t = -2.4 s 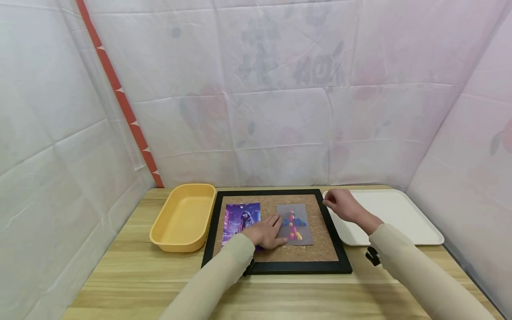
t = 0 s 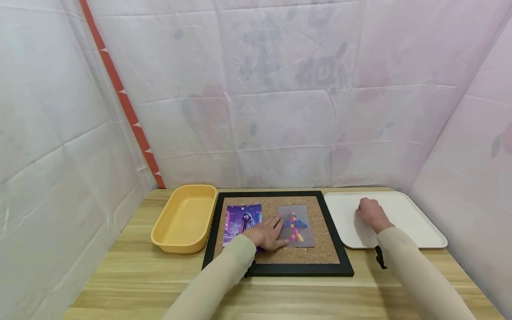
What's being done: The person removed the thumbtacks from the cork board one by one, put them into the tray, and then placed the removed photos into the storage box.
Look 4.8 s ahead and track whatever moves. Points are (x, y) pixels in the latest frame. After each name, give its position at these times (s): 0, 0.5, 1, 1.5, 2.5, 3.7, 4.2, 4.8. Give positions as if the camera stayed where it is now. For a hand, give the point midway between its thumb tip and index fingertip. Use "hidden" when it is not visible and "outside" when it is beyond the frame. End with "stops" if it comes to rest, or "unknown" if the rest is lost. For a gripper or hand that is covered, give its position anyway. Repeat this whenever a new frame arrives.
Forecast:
right hand: (370, 213) (371, 215) (371, 218) (352, 216) (331, 217) (315, 220) (314, 223) (313, 225)

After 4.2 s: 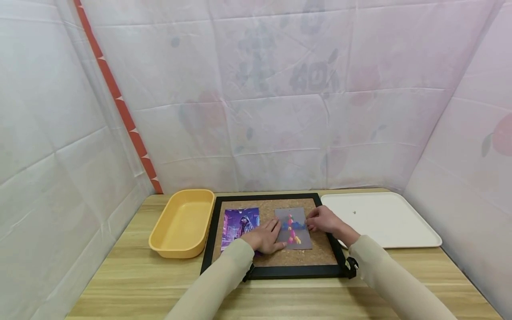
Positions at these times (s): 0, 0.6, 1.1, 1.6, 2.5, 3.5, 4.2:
gray photo with colorful figure: (293, 228) (292, 227) (293, 227) (293, 227) (293, 227) (288, 223) (263, 223)
left hand: (289, 236) (289, 235) (289, 235) (292, 235) (267, 244) (225, 252) (177, 252)
right hand: (312, 224) (311, 226) (311, 225) (312, 226) (312, 226) (307, 220) (282, 218)

